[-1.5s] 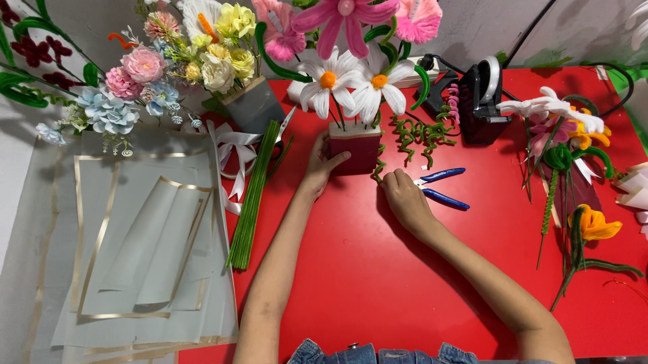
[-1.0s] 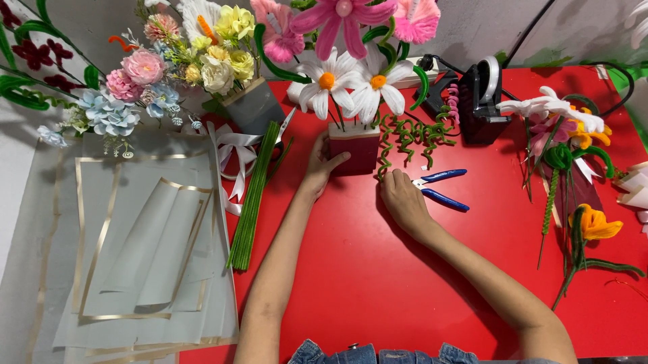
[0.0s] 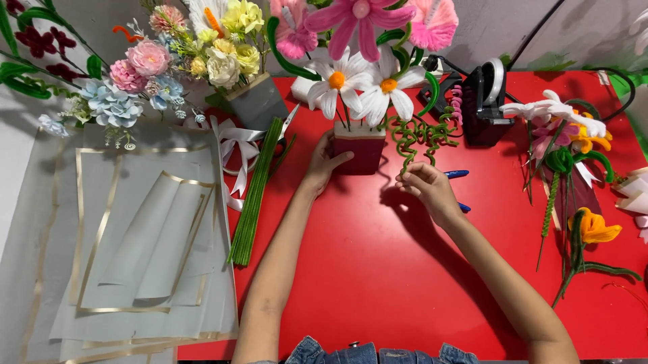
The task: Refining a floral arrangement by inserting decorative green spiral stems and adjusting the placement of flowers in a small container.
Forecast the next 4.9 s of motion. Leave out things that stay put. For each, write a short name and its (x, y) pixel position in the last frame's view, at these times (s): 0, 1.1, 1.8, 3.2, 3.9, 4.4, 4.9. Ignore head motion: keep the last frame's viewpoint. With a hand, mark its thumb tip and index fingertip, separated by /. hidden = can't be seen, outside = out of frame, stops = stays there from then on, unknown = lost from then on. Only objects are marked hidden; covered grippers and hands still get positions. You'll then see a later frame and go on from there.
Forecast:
maroon box vase with pipe-cleaner flowers: (358, 150) (357, 148) (355, 163) (346, 176) (349, 165) (354, 142) (354, 142)
green spiral pipe-cleaner stem: (407, 160) (384, 142) (383, 148) (381, 126) (365, 116) (378, 110) (401, 106)
left hand: (358, 154)/(343, 126) (360, 152)/(346, 124) (340, 128)/(332, 124) (333, 139)/(348, 138) (316, 144)/(325, 145) (360, 153)/(330, 124) (353, 150)/(337, 125)
right hand: (403, 176)/(402, 171) (374, 156)/(374, 155) (381, 184)/(377, 180) (361, 174)/(362, 171) (365, 168)/(366, 166) (367, 153)/(367, 151) (388, 144)/(387, 144)

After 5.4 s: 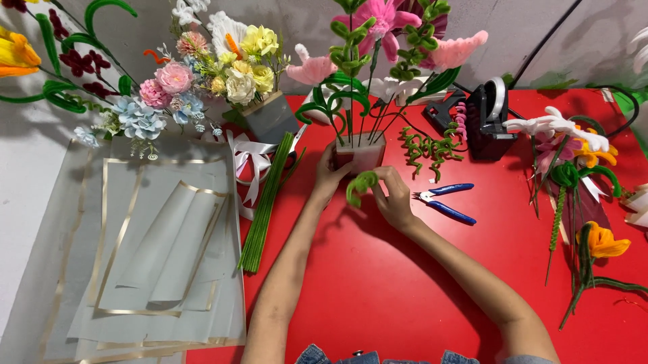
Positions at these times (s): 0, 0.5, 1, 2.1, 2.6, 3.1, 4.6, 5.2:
green spiral pipe-cleaner stem: (360, 186) (392, 124) (369, 122) (403, 108) stops
right hand: (370, 177)/(368, 177) (375, 148)/(373, 151) (370, 148)/(366, 149) (385, 136)/(383, 140) (381, 139)/(381, 146) (380, 140)/(381, 146) (381, 146)/(379, 149) (376, 141)/(380, 147)

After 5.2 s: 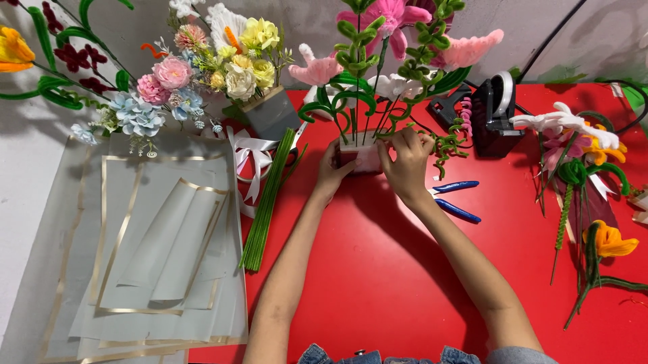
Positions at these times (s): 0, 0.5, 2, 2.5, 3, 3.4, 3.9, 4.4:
right hand: (381, 137)/(385, 143) (382, 138)/(385, 143) (383, 143)/(384, 146) (408, 123)/(416, 100) (412, 106)/(420, 84) (411, 103)/(422, 77) (424, 95)/(435, 65) (424, 92)/(428, 64)

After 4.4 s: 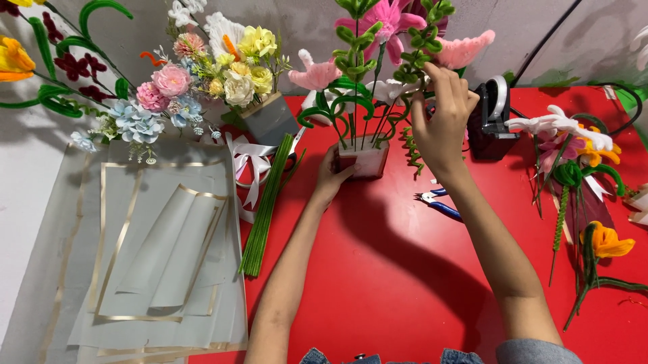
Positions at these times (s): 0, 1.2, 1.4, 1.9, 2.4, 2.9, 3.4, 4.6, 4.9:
green spiral pipe-cleaner stem: (413, 155) (413, 155) (413, 155) (413, 155) (413, 155) (413, 155) (411, 152) (386, 169) (386, 169)
green spiral pipe-cleaner stem: (438, 157) (438, 157) (438, 157) (438, 157) (438, 157) (438, 157) (438, 157) (438, 145) (455, 131)
right hand: (420, 95)/(422, 69) (415, 116)/(419, 111) (413, 105)/(414, 103) (414, 92)/(409, 96) (412, 99)/(408, 94) (473, 120)/(465, 115) (414, 170)/(418, 173) (429, 165)/(435, 165) (448, 148)/(449, 147)

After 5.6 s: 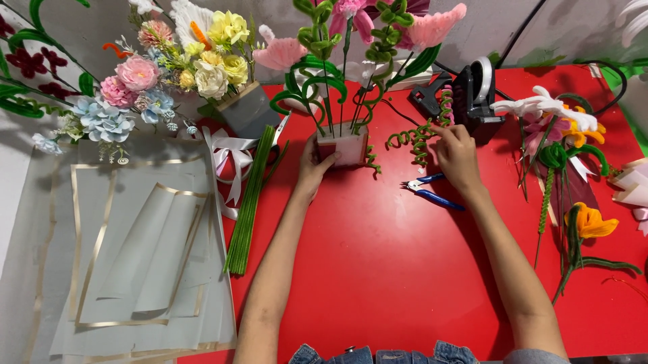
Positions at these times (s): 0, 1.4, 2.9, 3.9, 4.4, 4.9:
green spiral pipe-cleaner stem: (435, 123) (433, 119) (436, 124) (437, 118) (411, 132) (402, 128)
green spiral pipe-cleaner stem: (401, 139) (416, 106) (415, 117) (416, 116) (393, 121) hidden
right hand: (439, 143)/(432, 129) (439, 126)/(439, 126) (446, 124)/(444, 121) (432, 141)/(440, 142) (422, 151)/(419, 150) (409, 147)/(407, 146)

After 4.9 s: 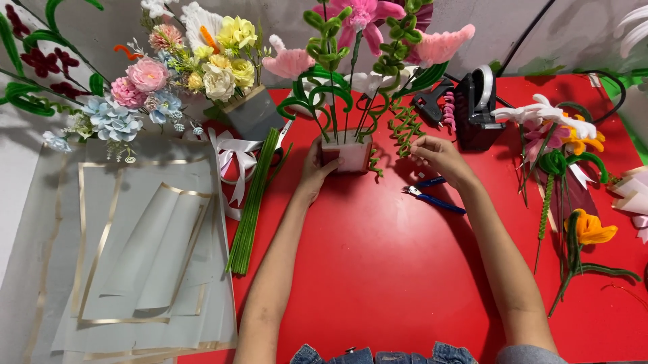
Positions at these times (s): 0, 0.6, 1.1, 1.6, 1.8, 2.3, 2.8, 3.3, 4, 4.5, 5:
maroon box vase with pipe-cleaner flowers: (346, 154) (346, 156) (334, 141) (342, 110) (344, 102) (346, 97) stops
green spiral pipe-cleaner stem: (384, 102) (384, 102) (361, 81) (368, 53) (369, 47) stops
green spiral pipe-cleaner stem: (405, 131) (396, 135) (415, 108) (413, 110) (413, 111) (416, 108) (380, 124) (355, 127) (347, 129) (354, 134) (420, 92)
left hand: (347, 159)/(329, 133) (347, 161)/(333, 137) (335, 144)/(311, 124) (341, 112)/(323, 90) (343, 103)/(322, 83) (342, 106)/(316, 81) (364, 120)/(357, 90) (324, 106)/(330, 96) (302, 104)/(309, 97) (324, 103)/(327, 93) (334, 111)/(317, 91)
right hand: (411, 151)/(409, 149) (406, 149)/(401, 147) (422, 136)/(420, 132) (420, 137)/(417, 133) (420, 137)/(417, 133) (420, 136)/(419, 131) (394, 149)/(390, 146) (391, 153)/(386, 153) (394, 152)/(390, 152) (383, 163)/(377, 162) (406, 139)/(405, 139)

